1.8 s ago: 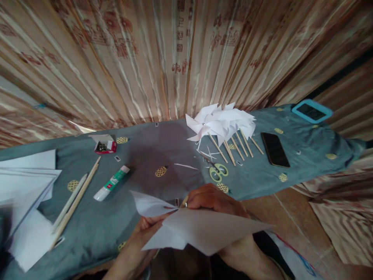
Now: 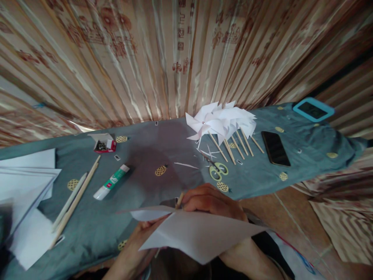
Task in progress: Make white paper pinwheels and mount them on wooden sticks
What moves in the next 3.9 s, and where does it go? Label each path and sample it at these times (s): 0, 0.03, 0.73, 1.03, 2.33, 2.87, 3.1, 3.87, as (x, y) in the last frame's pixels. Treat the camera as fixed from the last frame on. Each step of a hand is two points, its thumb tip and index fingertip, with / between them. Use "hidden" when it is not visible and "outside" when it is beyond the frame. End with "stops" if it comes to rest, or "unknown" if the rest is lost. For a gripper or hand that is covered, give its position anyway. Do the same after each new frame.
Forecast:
white paper pinwheel: (183, 226) (183, 226) (182, 222) (182, 224) (178, 219) (180, 192) (171, 191) (156, 270)
wooden stick: (179, 201) (179, 201) (180, 200) (182, 202) hidden hidden hidden (166, 213)
left hand: (171, 224)/(173, 227) (170, 225)/(173, 229) (170, 219)/(176, 223) (178, 221)/(174, 226) unknown
right hand: (188, 217)/(183, 218) (188, 217)/(183, 218) (190, 213)/(184, 214) (189, 216)/(184, 217) (187, 218)/(185, 216) (182, 191)/(183, 188) (173, 191)/(177, 185) (166, 256)/(158, 256)

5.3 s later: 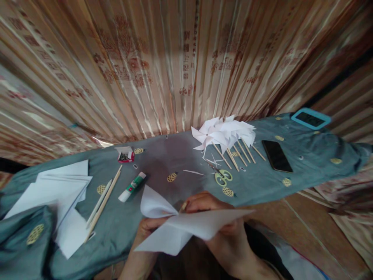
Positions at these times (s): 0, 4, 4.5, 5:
white paper pinwheel: (180, 222) hidden (178, 206) (177, 206)
wooden stick: (183, 207) (185, 262) (190, 260) (187, 261)
left hand: (175, 226)/(174, 225) (186, 238)/(192, 239) (189, 237)/(197, 241) (192, 236)/(195, 243)

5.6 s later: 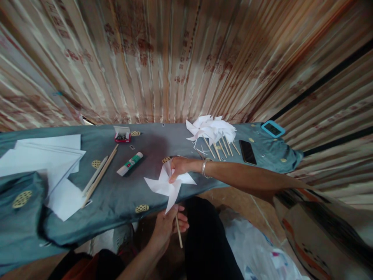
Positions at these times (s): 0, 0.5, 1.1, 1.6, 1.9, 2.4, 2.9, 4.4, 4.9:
wooden stick: (176, 219) (177, 219) (178, 217) (171, 220) (166, 221) (170, 220) (183, 214) (179, 210) (178, 216)
left hand: (181, 202)/(183, 209) (181, 203)/(183, 208) (183, 202)/(184, 208) (179, 204)/(180, 211) (174, 206)/(176, 212) (178, 204)/(179, 211) (183, 203)/(189, 206) (183, 199)/(186, 205) (183, 205)/(187, 212)

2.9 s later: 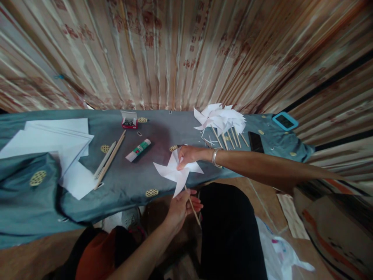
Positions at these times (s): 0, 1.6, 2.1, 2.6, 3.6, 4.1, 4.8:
white paper pinwheel: (178, 170) (177, 166) (178, 166) (180, 164) (198, 172) (209, 172) (203, 159)
wooden stick: (190, 200) (186, 196) (186, 201) (193, 238) (169, 155) (168, 152) (186, 157)
left hand: (190, 190)/(196, 193) (191, 185)/(193, 191) (192, 191)/(194, 198) (196, 241)/(194, 257) (187, 173)/(182, 161) (173, 156)/(170, 155) (185, 171)/(180, 178)
right hand: (177, 171)/(181, 166) (178, 167)/(179, 165) (179, 168)/(180, 164) (181, 165)/(182, 162) (206, 173)/(201, 167) (217, 171)/(209, 168) (212, 157)/(208, 152)

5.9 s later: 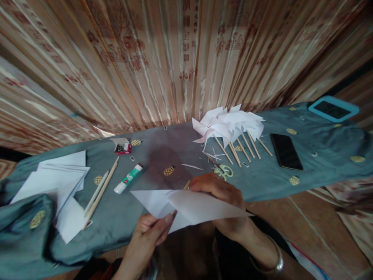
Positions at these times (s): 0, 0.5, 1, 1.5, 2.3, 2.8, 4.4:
white paper pinwheel: (182, 205) (184, 187) (173, 204) (173, 206) (175, 203) (174, 204) hidden
wooden stick: (186, 186) (178, 223) (167, 270) (172, 265) (174, 261) (172, 262) (174, 258)
left hand: (173, 216)/(175, 224) (176, 225)/(179, 215) (174, 249)/(178, 242) (176, 254)/(178, 239) (179, 248)/(180, 238) (175, 251)/(180, 237) (180, 240)/(179, 236)
right hand: (194, 196)/(190, 193) (186, 186)/(185, 181) (177, 204)/(176, 198) (175, 207)/(176, 197) (176, 205)/(179, 194) (176, 205)/(179, 196) unknown

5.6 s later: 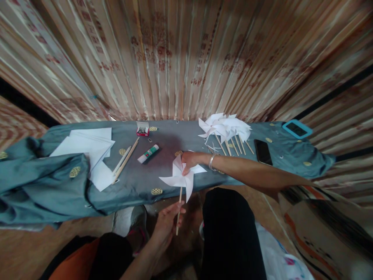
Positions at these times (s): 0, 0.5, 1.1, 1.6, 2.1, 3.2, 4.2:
wooden stick: (180, 206) (191, 208) (196, 202) (185, 205) (185, 205) (192, 209) (188, 207)
left hand: (184, 204)/(185, 203) (193, 201)/(196, 203) (197, 198)/(201, 200) (188, 201)/(193, 204) (187, 201)/(192, 204) (192, 199)/(198, 203) (189, 201)/(195, 203)

